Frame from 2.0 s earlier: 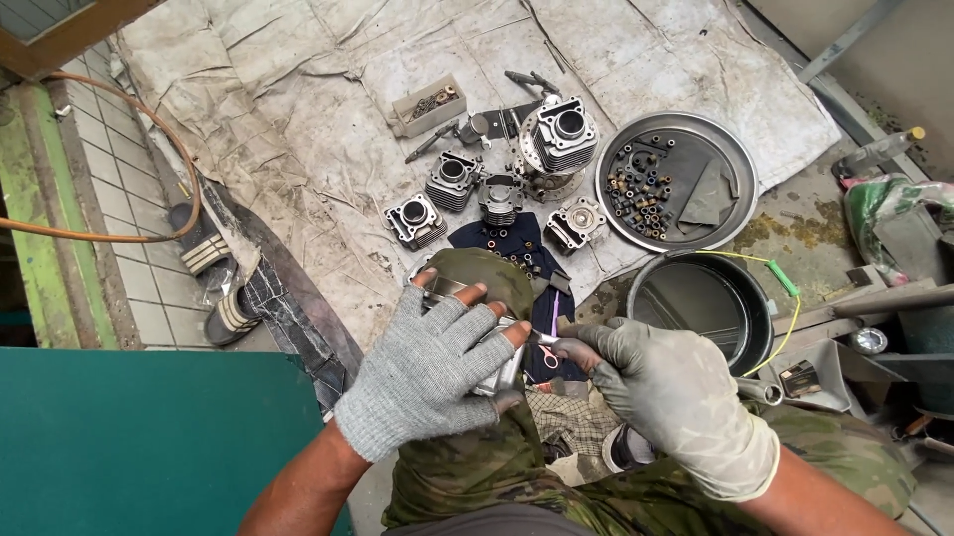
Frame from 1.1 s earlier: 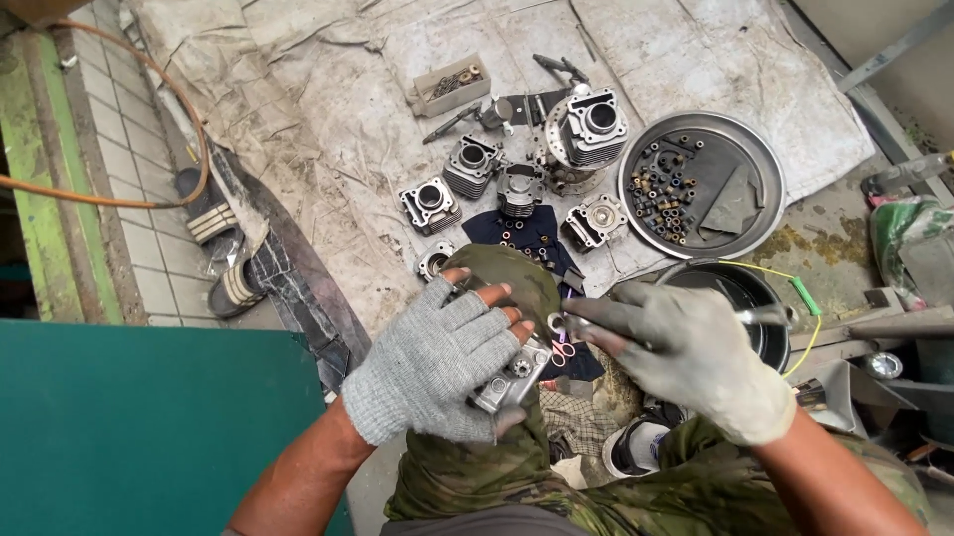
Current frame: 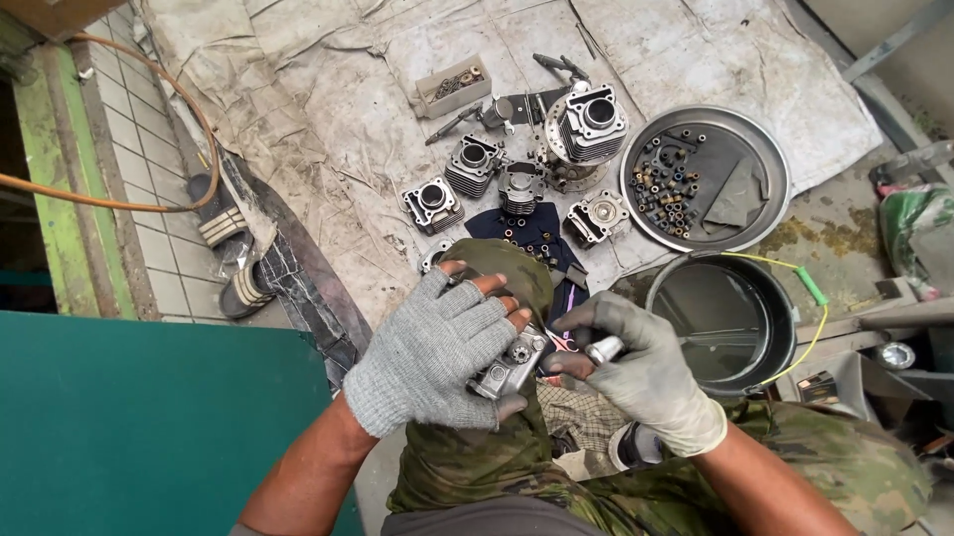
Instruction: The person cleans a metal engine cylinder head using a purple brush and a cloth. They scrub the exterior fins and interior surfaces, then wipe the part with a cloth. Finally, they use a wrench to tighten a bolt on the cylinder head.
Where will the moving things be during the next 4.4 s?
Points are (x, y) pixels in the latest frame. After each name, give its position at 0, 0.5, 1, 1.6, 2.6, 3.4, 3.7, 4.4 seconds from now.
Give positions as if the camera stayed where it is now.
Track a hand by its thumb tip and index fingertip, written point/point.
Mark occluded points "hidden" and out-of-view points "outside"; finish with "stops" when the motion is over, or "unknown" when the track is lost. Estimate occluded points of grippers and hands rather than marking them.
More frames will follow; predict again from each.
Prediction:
silver ring and socket wrench: (614, 345) (595, 368) (637, 351) (595, 355) (606, 357) (606, 352) (607, 351) (605, 359)
right hand: (549, 367)/(558, 326) (543, 367)/(550, 319) (580, 354)/(570, 322) (533, 360)/(544, 340) (548, 366)/(542, 326) (548, 358)/(545, 332) (547, 358)/(542, 331) (544, 362)/(536, 327)

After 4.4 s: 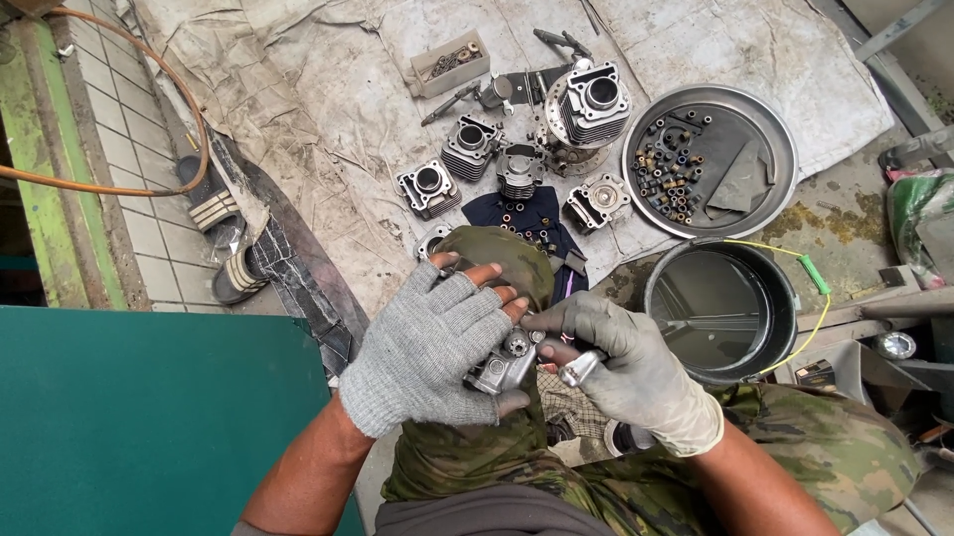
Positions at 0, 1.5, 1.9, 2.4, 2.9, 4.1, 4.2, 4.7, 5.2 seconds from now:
finned metal engine cylinder: (480, 332) (484, 332) (480, 333) (466, 335) (455, 322) (465, 323) stops
silver ring and socket wrench: (602, 356) (602, 349) (601, 354) (591, 351) (588, 334) (599, 361) (598, 369) (604, 362) (609, 364)
left hand: (532, 399)/(520, 304) (534, 396)/(526, 306) (532, 396)/(522, 304) (495, 419)/(417, 296) (430, 321)/(404, 263) (387, 304)/(425, 271) stops
right hand: (538, 358)/(530, 321) (543, 356)/(536, 328) (543, 357)/(532, 318) (525, 356)/(523, 327) (520, 340)/(519, 321) (524, 353)/(520, 324) (526, 349)/(517, 334) (528, 357)/(519, 338) (528, 357)/(520, 325)

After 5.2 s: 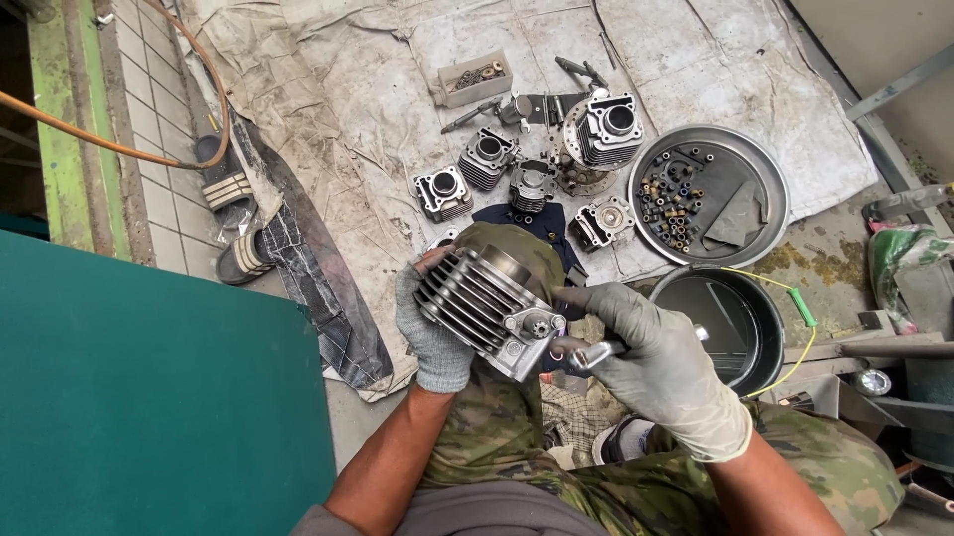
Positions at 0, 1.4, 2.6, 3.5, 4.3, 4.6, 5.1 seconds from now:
finned metal engine cylinder: (487, 311) (484, 312) (482, 309) (481, 312) (478, 309) (480, 310) (458, 310)
silver ring and socket wrench: (635, 345) (630, 348) (635, 347) (635, 342) (635, 347) (700, 321) (609, 315)
small silver bolt: (559, 323) (556, 326) (558, 325) (557, 323) (556, 324) (623, 287) hidden
left hand: (410, 281)/(449, 260) (407, 285)/(450, 257) (413, 279)/(452, 257) (411, 281)/(452, 254) (413, 281)/(451, 259) (409, 282)/(417, 268) (413, 258)/(452, 248)
right hand: (558, 335)/(553, 305) (556, 334)/(550, 313) (557, 332)/(546, 310) (554, 331)/(550, 313) (551, 333)/(548, 314) (614, 294)/(618, 273) (610, 280)/(606, 291)

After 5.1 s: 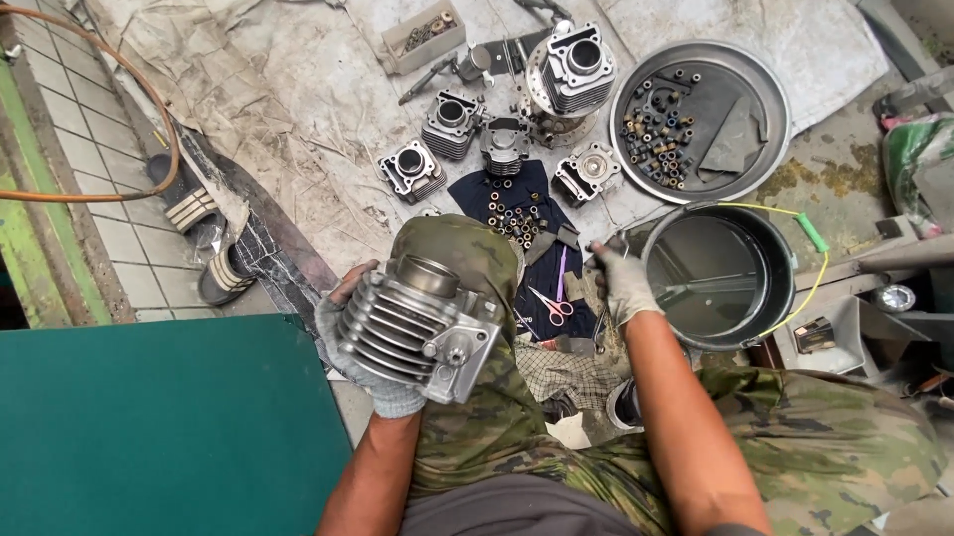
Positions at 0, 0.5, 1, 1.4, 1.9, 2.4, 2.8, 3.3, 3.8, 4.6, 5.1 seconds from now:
finned metal engine cylinder: (416, 331) (407, 361) (392, 386) (405, 356) (423, 320) (404, 334) (411, 337) (434, 340) (444, 337) (417, 295) (430, 299)
silver ring and socket wrench: (599, 283) (587, 335) (575, 323) hidden hidden hidden hidden (532, 345) (544, 346) (631, 303) (624, 331)
left hand: (356, 284)/(397, 264) (325, 247)/(356, 230) (244, 237)/(273, 223) (248, 251)/(278, 236) (271, 301)/(301, 281) (327, 308)/(364, 282) (319, 321)/(350, 280) (358, 344)/(348, 289) (461, 380)/(375, 303) (472, 342)/(357, 294) (470, 346)/(355, 301)
right hand: (595, 247)/(594, 258) (570, 288)/(576, 298) (569, 268)/(564, 282) (562, 323)/(565, 332) (575, 315)/(577, 324) (584, 298)/(579, 288) (520, 371)/(530, 323) (493, 381)/(510, 320) (514, 357)/(512, 325) (582, 281)/(587, 261) (567, 308)/(551, 283)

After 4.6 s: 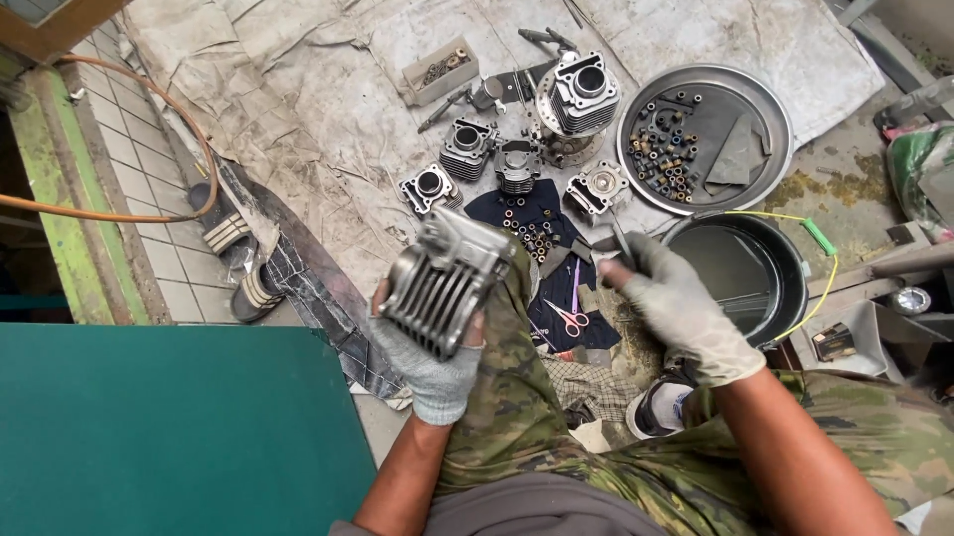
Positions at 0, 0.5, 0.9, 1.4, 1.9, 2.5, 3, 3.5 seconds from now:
finned metal engine cylinder: (444, 280) (456, 284) (467, 285) (478, 289) (479, 287) (490, 285) stops
silver ring and socket wrench: (644, 283) (638, 304) (629, 311) (623, 291) (610, 295) (630, 316) (628, 288) (630, 284)
left hand: (495, 326)/(390, 278) (493, 328)/(388, 286) (502, 327)/(414, 291) (508, 341)/(430, 296) (511, 336)/(432, 291) (521, 338)/(440, 296) stops
right hand: (597, 263)/(600, 248) (583, 285)/(568, 264) (575, 313)/(557, 278) (546, 335)/(527, 252) (563, 314)/(523, 248) (548, 354)/(537, 255) (559, 331)/(534, 249) (553, 340)/(537, 243)

